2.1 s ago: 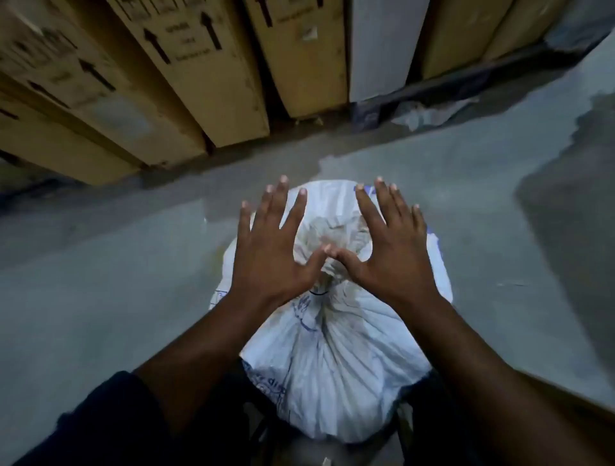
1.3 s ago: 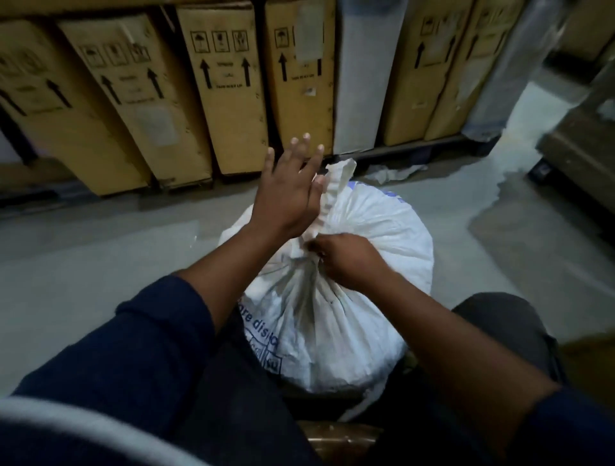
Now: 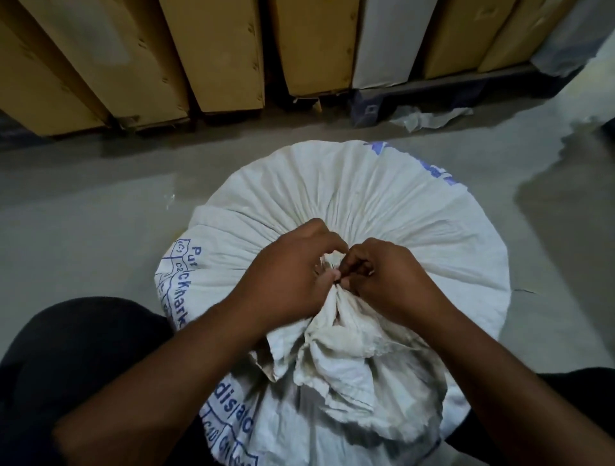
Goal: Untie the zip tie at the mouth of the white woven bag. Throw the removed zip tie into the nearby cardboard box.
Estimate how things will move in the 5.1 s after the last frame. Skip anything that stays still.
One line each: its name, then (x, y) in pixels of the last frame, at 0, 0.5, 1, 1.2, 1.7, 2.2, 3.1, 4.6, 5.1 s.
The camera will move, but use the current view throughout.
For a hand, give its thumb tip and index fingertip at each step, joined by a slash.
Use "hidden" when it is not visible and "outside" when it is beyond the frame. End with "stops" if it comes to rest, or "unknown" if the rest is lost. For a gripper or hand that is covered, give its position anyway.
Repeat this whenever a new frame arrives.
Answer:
black zip tie: hidden hidden (332, 274) (331, 274) (329, 266) (346, 237) (590, 173) hidden hidden
left hand: (335, 272)/(346, 253) (336, 275)/(340, 274) (330, 273)/(334, 274) (326, 271)/(333, 273) (323, 261)/(328, 263) (345, 249)/(342, 246) (599, 284)/(607, 285) unknown
right hand: (344, 282)/(340, 279) (342, 284)/(348, 279) (342, 279)/(337, 277) (343, 276)/(338, 277) (347, 275)/(344, 274) (364, 250)/(363, 252) outside unknown

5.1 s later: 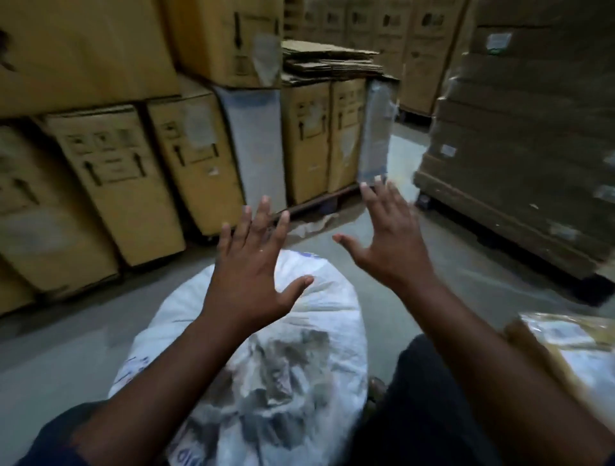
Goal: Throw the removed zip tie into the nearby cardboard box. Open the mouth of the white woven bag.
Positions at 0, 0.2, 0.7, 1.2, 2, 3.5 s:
left hand: (310, 277)/(284, 214) (235, 299)/(202, 254) (231, 300)/(214, 270) (218, 289)/(198, 269) (206, 278)/(192, 277) (185, 299)/(179, 258)
right hand: (338, 234)/(365, 185) (245, 269)/(264, 219) (239, 305)/(248, 263) (281, 339)/(270, 338) (240, 296)/(241, 290) (276, 279)/(266, 258)

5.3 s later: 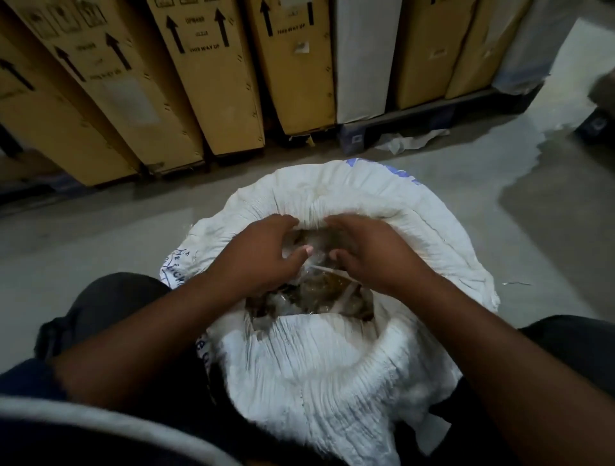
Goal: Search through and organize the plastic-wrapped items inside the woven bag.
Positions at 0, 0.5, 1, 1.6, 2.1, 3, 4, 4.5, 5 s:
white woven bag: (327, 312) (307, 269) (313, 276) (323, 288) (314, 266) (306, 242) (309, 271) (318, 300) (317, 303)
right hand: (333, 256)/(326, 219) (376, 224)/(409, 167) (344, 240)/(343, 209) (320, 251)/(313, 232) (352, 213)/(346, 197) (363, 162)/(380, 146) (342, 232)/(351, 175) (378, 369)/(377, 327) (328, 288)/(370, 298)

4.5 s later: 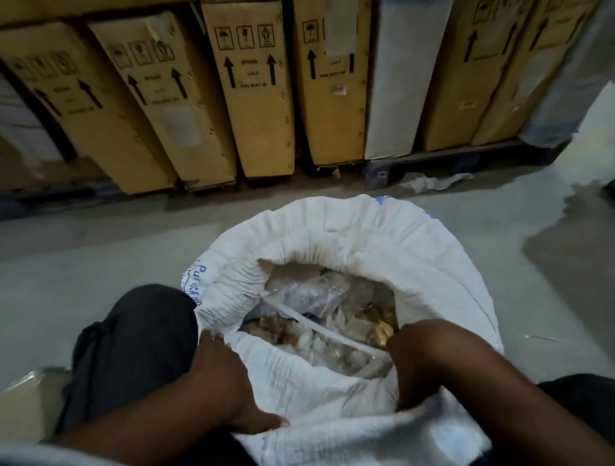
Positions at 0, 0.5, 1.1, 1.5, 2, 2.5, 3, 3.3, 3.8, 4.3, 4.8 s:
white woven bag: (341, 331) (342, 334) (340, 310) (332, 294) (355, 288) (344, 293) (346, 280) (343, 291) (345, 306) (352, 304) (350, 251)
left hand: (297, 417)/(260, 331) (286, 383)/(258, 386) (272, 183)/(286, 200) (223, 168)/(242, 199) (232, 169)/(237, 181) (315, 252)/(302, 253) (261, 186)/(252, 181) (298, 262)/(296, 229) (271, 383)/(252, 349) (289, 238)/(251, 199) (251, 164)/(213, 136)
right hand: (399, 411)/(397, 367) (354, 321)/(395, 336) (367, 229)/(385, 208) (397, 205)/(414, 192) (461, 213)/(470, 216) (381, 241)/(407, 262) (412, 193)/(432, 178) (374, 250)/(384, 213) (367, 357)/(384, 358) (382, 254)/(410, 205) (414, 189)/(450, 145)

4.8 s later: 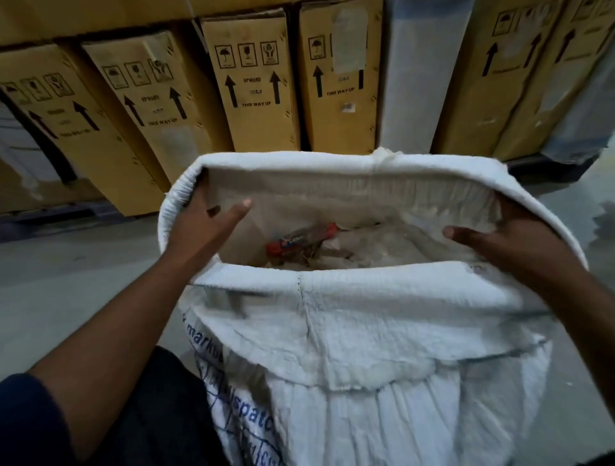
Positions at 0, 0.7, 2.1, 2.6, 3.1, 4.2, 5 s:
white woven bag: (365, 303) (367, 334) (354, 348) (353, 359) (346, 413) (343, 415) (343, 358)
left hand: (248, 198)/(207, 165) (322, 291)/(304, 264) (209, 255)/(225, 250) (233, 267)/(227, 247) (312, 388)/(322, 329) (288, 381)/(291, 379) (286, 215)/(252, 172)
right hand: (443, 229)/(484, 176) (412, 317)/(398, 281) unknown

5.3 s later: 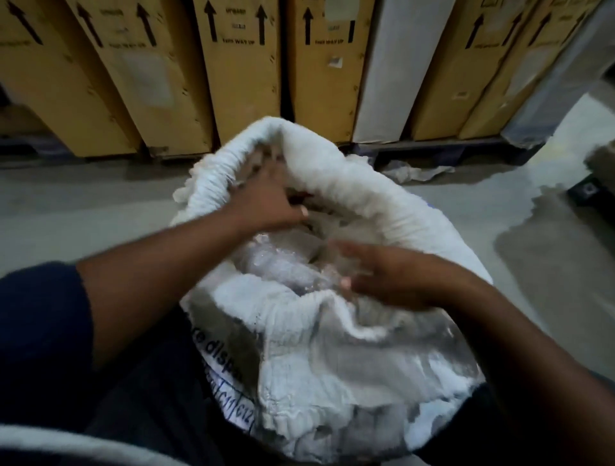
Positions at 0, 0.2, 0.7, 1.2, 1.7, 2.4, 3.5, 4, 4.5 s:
white woven bag: (332, 293) (333, 311) (349, 310) (344, 283) (351, 309) (348, 311) (343, 299) (344, 300) (347, 340)
left hand: (316, 210)/(285, 154) (280, 322)/(296, 242) (314, 246)/(273, 164) (251, 216)/(215, 103) (291, 376)/(340, 292) (314, 255)/(297, 177) (352, 355)/(375, 296) (332, 344)/(342, 300) (308, 465)/(245, 337)
right hand: (340, 289)/(326, 237) (361, 260)/(393, 176) (364, 273)/(416, 182) (424, 241)/(487, 168) (356, 249)/(358, 246) (358, 274)/(375, 203) (369, 224)/(398, 176) (345, 314)/(342, 246) (432, 459)/(459, 385)

